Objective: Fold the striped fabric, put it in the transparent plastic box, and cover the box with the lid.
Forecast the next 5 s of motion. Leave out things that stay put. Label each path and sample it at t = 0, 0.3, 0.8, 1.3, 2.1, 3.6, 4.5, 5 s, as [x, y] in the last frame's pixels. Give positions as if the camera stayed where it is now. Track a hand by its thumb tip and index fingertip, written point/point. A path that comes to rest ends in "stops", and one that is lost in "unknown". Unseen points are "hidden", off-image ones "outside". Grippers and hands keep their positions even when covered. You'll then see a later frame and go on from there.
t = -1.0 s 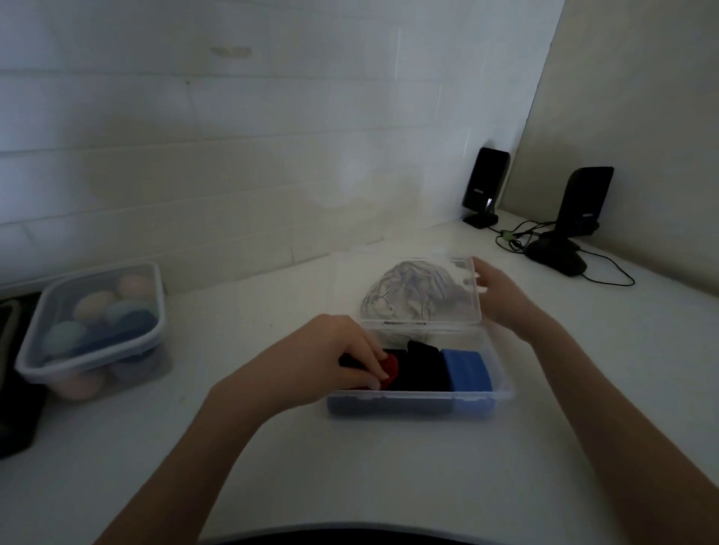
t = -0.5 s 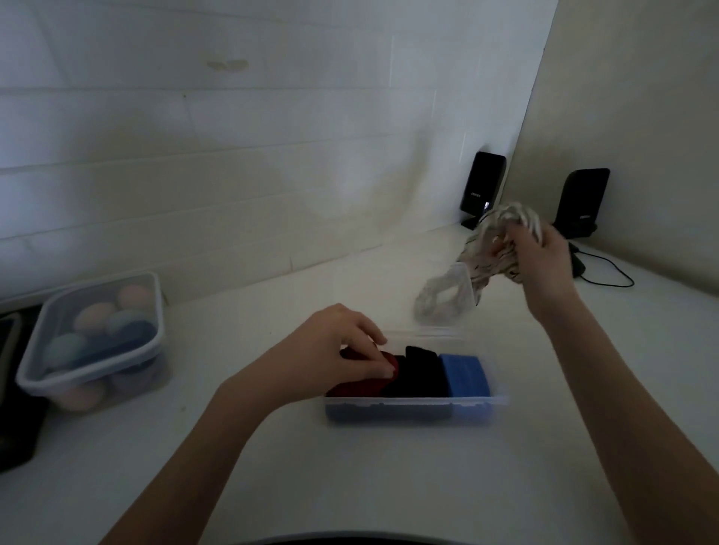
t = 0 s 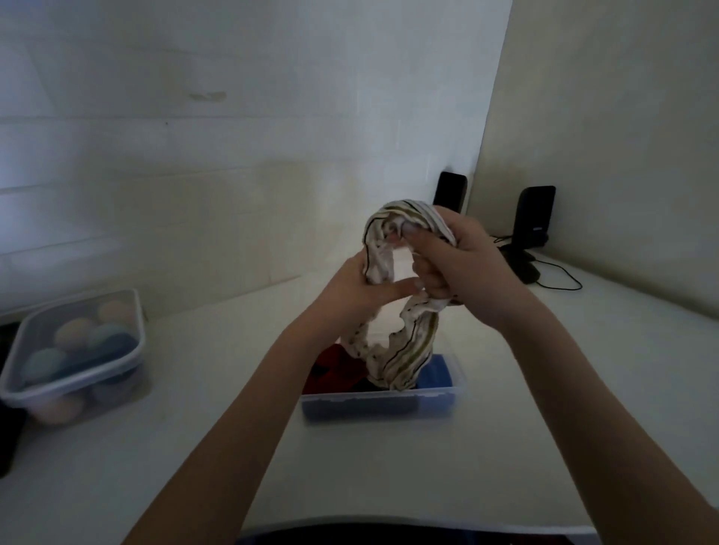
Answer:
striped fabric headband: [402, 292] [384, 271] [369, 277] [380, 304] [408, 337] [406, 375] stops
left hand: [421, 277]/[414, 250] [322, 237]/[340, 240] [372, 277]/[381, 268] [379, 311]/[392, 293] [384, 337]/[388, 325] [379, 388]/[385, 354] [323, 380]/[351, 353] [288, 303]/[322, 306]
right hand: [401, 225]/[398, 236] [428, 254]/[424, 272] [411, 265]/[402, 263] [396, 268]/[356, 279] [445, 326]/[428, 324] [430, 382]/[426, 349] [400, 356]/[383, 331] [472, 301]/[435, 301]

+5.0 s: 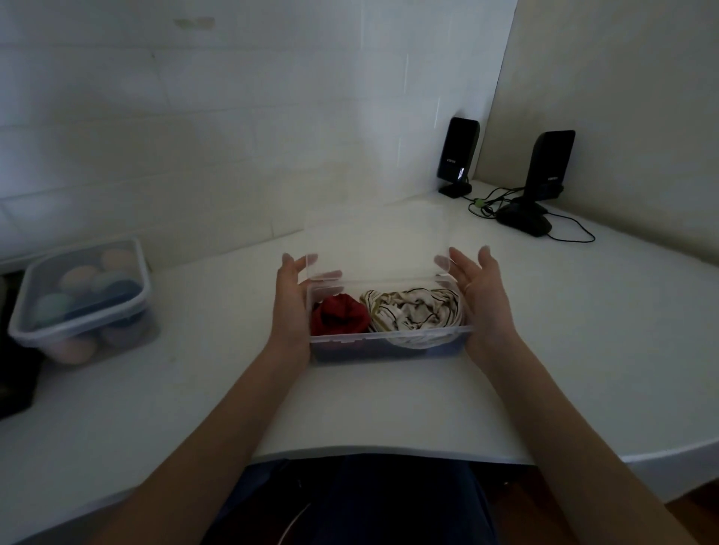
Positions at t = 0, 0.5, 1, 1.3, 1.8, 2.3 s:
striped fabric headband: [413, 312] [413, 312] [413, 312] [383, 311] [262, 263] [212, 238]
transparent plastic box with hinged lid: [388, 326] [392, 324] [387, 320] [377, 317] [256, 277] [208, 253]
left hand: [290, 249]/[325, 254] [351, 310]/[337, 282] [343, 296]/[355, 284] [367, 329]/[369, 289] [265, 279]/[236, 254] [212, 254]/[185, 237]
right hand: [479, 248]/[441, 249] [449, 287]/[437, 276] [450, 280]/[429, 281] [401, 317]/[399, 289] [281, 270]/[272, 245] [234, 247]/[231, 230]

